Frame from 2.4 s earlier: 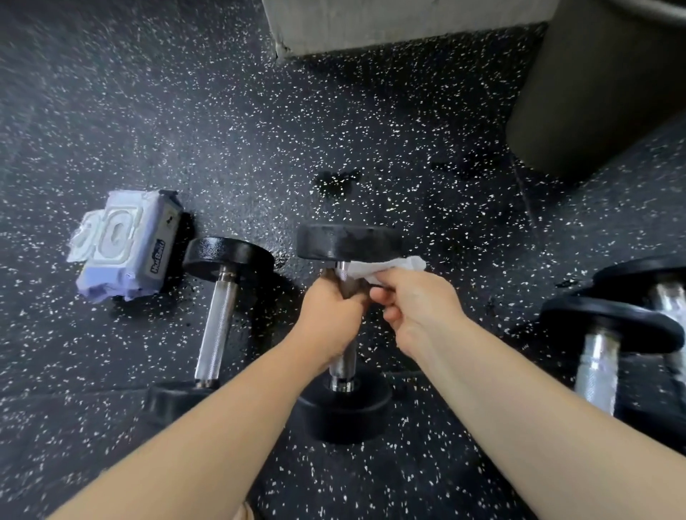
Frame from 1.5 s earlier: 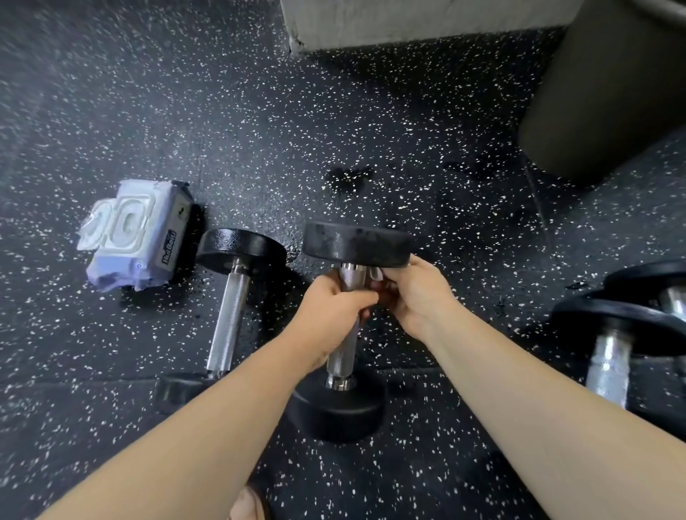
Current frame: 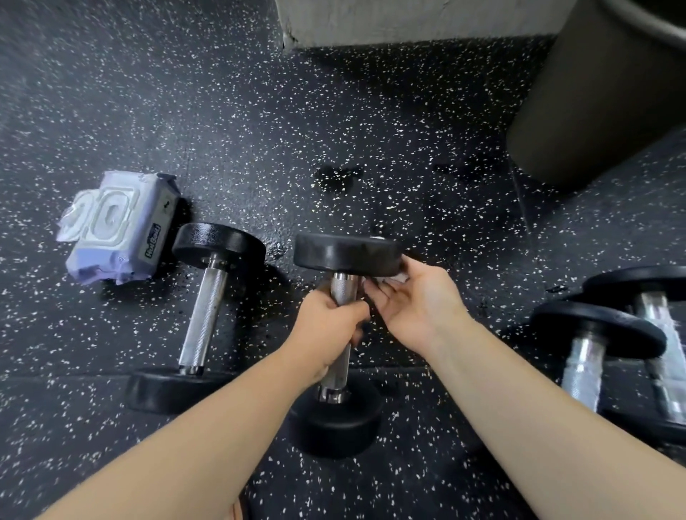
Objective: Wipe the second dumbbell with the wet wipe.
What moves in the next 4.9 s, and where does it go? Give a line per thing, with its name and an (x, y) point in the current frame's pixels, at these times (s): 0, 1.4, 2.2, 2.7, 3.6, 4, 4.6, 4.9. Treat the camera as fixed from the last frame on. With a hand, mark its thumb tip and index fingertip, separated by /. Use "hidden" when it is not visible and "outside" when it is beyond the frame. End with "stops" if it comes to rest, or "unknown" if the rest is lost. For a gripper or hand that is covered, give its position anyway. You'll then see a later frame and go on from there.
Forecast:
small black dumbbell with chrome handle: (340, 338) (329, 328) (325, 328) (343, 331) (343, 328) (320, 329) (352, 346) (346, 342)
white wet wipe: (394, 276) (398, 251) (396, 287) (394, 285) (381, 235) (401, 281) (428, 283) (422, 255)
left hand: (363, 316)/(357, 313) (362, 310)/(347, 310) (354, 307)/(335, 289) (361, 310)/(358, 315) (371, 320)/(354, 304) (372, 295)/(347, 310) (386, 323)/(368, 325) (380, 319)/(363, 316)
right hand: (384, 259)/(371, 253) (414, 245)/(381, 243) (406, 251)/(370, 251) (422, 246)/(373, 246) (427, 237)/(376, 245) (434, 261)/(378, 269) (422, 282)/(408, 287) (431, 281)/(411, 260)

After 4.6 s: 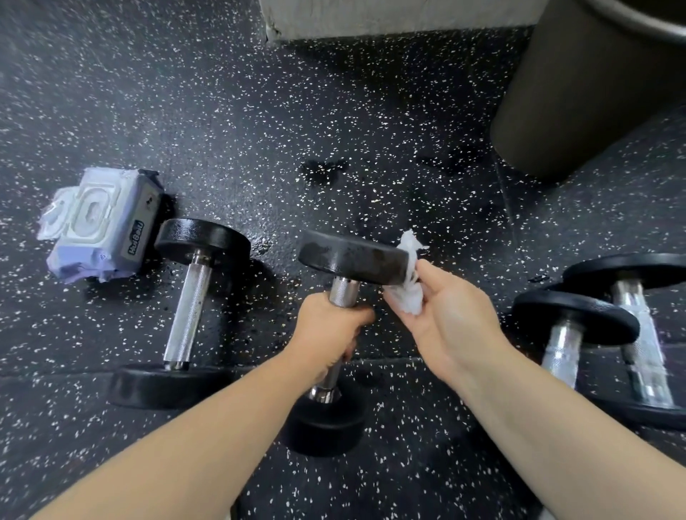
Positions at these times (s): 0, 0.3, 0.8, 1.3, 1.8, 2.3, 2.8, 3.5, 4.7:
small black dumbbell with chrome handle: (336, 339) (329, 335) (336, 335) (347, 338) (344, 340) (347, 344) (367, 365) (349, 353) (334, 341)
white wet wipe: (408, 274) (398, 246) (396, 240) (351, 246) (299, 252) (311, 260) (349, 281) (409, 256) (387, 237)
left hand: (369, 315)/(350, 318) (363, 311)/(346, 309) (369, 313)/(355, 314) (380, 315)/(372, 315) (368, 320)/(360, 319) (381, 322)/(361, 328) (398, 354)/(378, 357) (374, 334)/(351, 340) (361, 317)/(342, 322)
right hand: (401, 273)/(390, 279) (408, 272)/(387, 252) (391, 254)/(387, 232) (386, 274)/(376, 266) (342, 252)/(325, 268) (345, 261)/(328, 269) (368, 262)/(378, 254) (415, 273)/(406, 263) (397, 253)/(379, 265)

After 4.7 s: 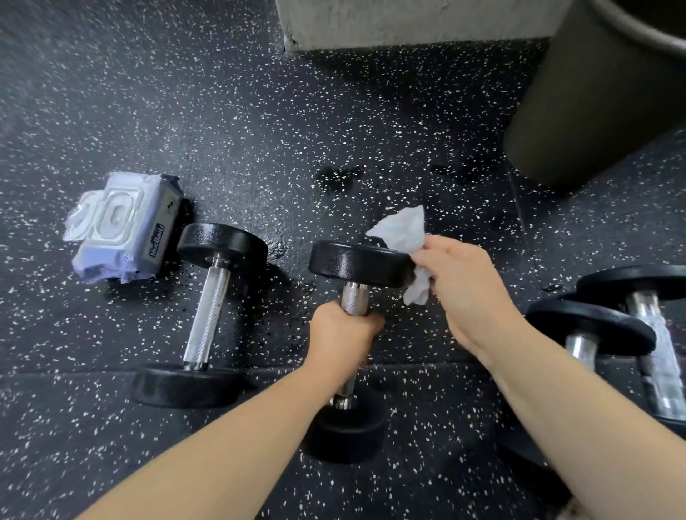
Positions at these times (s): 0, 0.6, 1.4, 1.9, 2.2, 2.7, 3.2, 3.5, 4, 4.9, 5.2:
small black dumbbell with chrome handle: (350, 345) (367, 348) (358, 346) (362, 352) (362, 351) (361, 348) (353, 346) (352, 331) (354, 323) (356, 336) (345, 333)
white wet wipe: (405, 244) (392, 247) (422, 270) (344, 252) (425, 275) (419, 277) (400, 288) (407, 277) (429, 322) (468, 304) (483, 288)
left hand: (377, 322)/(359, 327) (393, 335)/(371, 334) (387, 330)/(365, 333) (391, 335)/(367, 334) (391, 337)/(366, 337) (388, 327)/(375, 333) (377, 321)/(368, 332) (373, 316)/(363, 324) (343, 314)/(342, 288) (351, 331)/(350, 329) (360, 353)/(346, 340)
right hand: (415, 260)/(397, 272) (398, 257)/(417, 271) (408, 259)/(436, 284) (345, 244)/(327, 254) (397, 267)/(391, 278) (422, 278)/(422, 278) (403, 274)/(409, 276) (404, 284)/(396, 276) (432, 324)/(424, 304) (479, 312)/(465, 287) (495, 298)/(482, 271)

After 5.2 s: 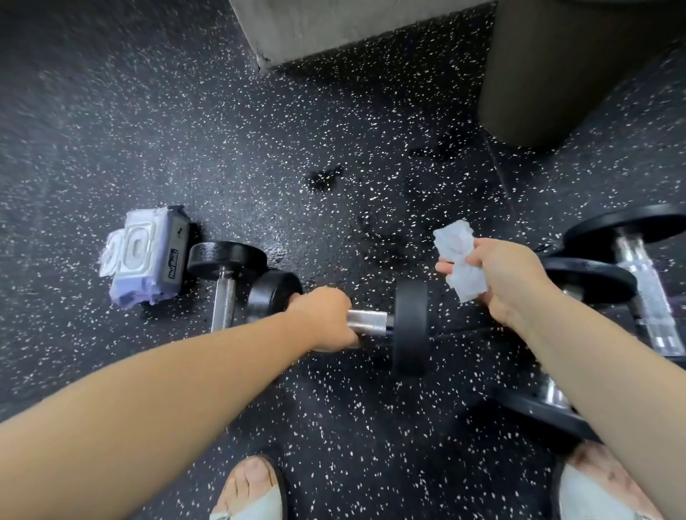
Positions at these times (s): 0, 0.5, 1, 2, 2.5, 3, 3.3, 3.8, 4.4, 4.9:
small black dumbbell with chrome handle: (341, 319) (339, 331) (341, 334) (320, 348) (316, 344) (312, 341) (340, 344) (334, 352) (323, 359) (321, 360)
white wet wipe: (461, 259) (444, 278) (386, 306) (329, 298) (339, 301) (329, 294) (356, 288) (340, 298) (353, 297) (344, 300)
left hand: (357, 336)/(343, 326) (358, 318)/(346, 335) (357, 314)/(344, 308) (338, 320)/(336, 313) (343, 321)/(336, 312) (335, 330)/(329, 324) (362, 335)/(352, 328) (355, 340)/(347, 331) (335, 325)/(319, 327) (346, 342)/(341, 335)
right hand: (472, 267)/(459, 243) (446, 278)/(442, 264) (381, 295)/(379, 289) (338, 292)/(342, 284) (348, 300)/(347, 289) (328, 287)/(325, 277) (353, 299)/(360, 289) (342, 301)/(342, 299) (345, 308)/(352, 304) (340, 315)/(337, 310)

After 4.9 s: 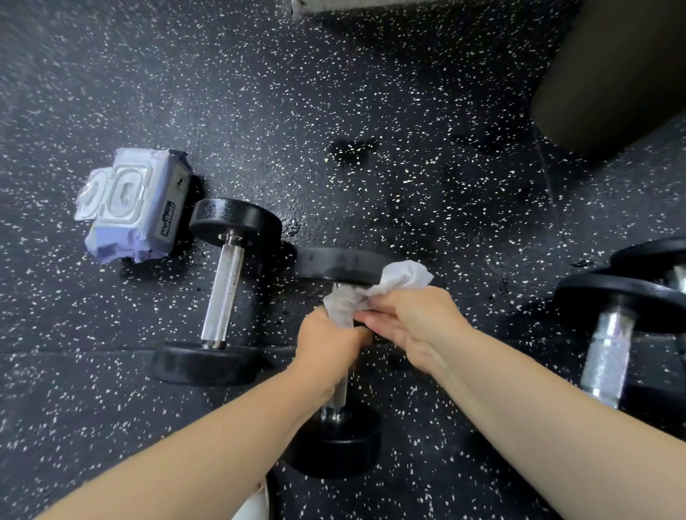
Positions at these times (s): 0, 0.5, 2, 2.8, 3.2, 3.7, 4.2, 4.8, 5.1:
small black dumbbell with chrome handle: (339, 354) (347, 336) (384, 350) (378, 348) (376, 352) (375, 355) (368, 361) stops
white wet wipe: (373, 289) (404, 266) (439, 278) (430, 243) (423, 255) (438, 255) (354, 307) (389, 325) (410, 286)
left hand: (369, 336)/(364, 328) (378, 324)/(368, 316) (412, 325)/(403, 324) (401, 311)/(395, 318) (402, 315)/(395, 324) (402, 322)/(391, 326) (383, 329)/(386, 329) (391, 334)/(385, 344) (383, 337)/(383, 343)
right hand: (366, 305)/(363, 299) (376, 283)/(375, 274) (418, 300)/(409, 285) (434, 252)/(411, 255) (436, 270)/(408, 263) (438, 264)/(419, 272) (368, 285)/(349, 259) (391, 278)/(355, 256) (399, 290)/(412, 257)

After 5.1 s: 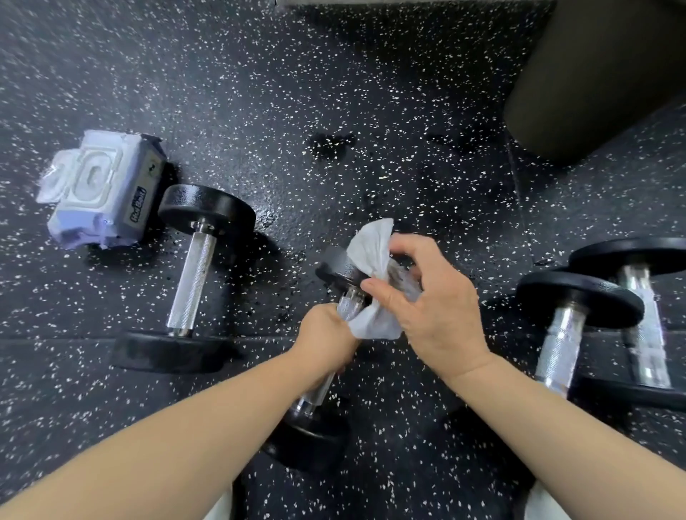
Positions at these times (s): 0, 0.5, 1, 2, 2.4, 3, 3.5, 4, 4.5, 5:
small black dumbbell with chrome handle: (332, 354) (329, 364) (326, 378) (298, 352) (298, 348) (301, 346) (297, 350) stops
white wet wipe: (375, 277) (324, 286) (342, 314) (375, 277) (375, 278) (388, 257) (297, 222) (363, 239) (343, 250) (330, 245)
left hand: (352, 328)/(351, 334) (360, 338)/(348, 349) (358, 354)/(345, 360) (330, 332)/(324, 333) (327, 318)/(319, 323) (329, 319)/(314, 325) (328, 325)/(315, 323) stops
right hand: (363, 280)/(379, 248) (346, 273)/(344, 260) (352, 287)/(332, 277) (388, 301)/(358, 305) (380, 306)/(360, 292) (414, 255)/(408, 275) (330, 256)/(308, 235) (364, 267)/(377, 279) (350, 261)/(336, 264) (358, 264)/(322, 264)

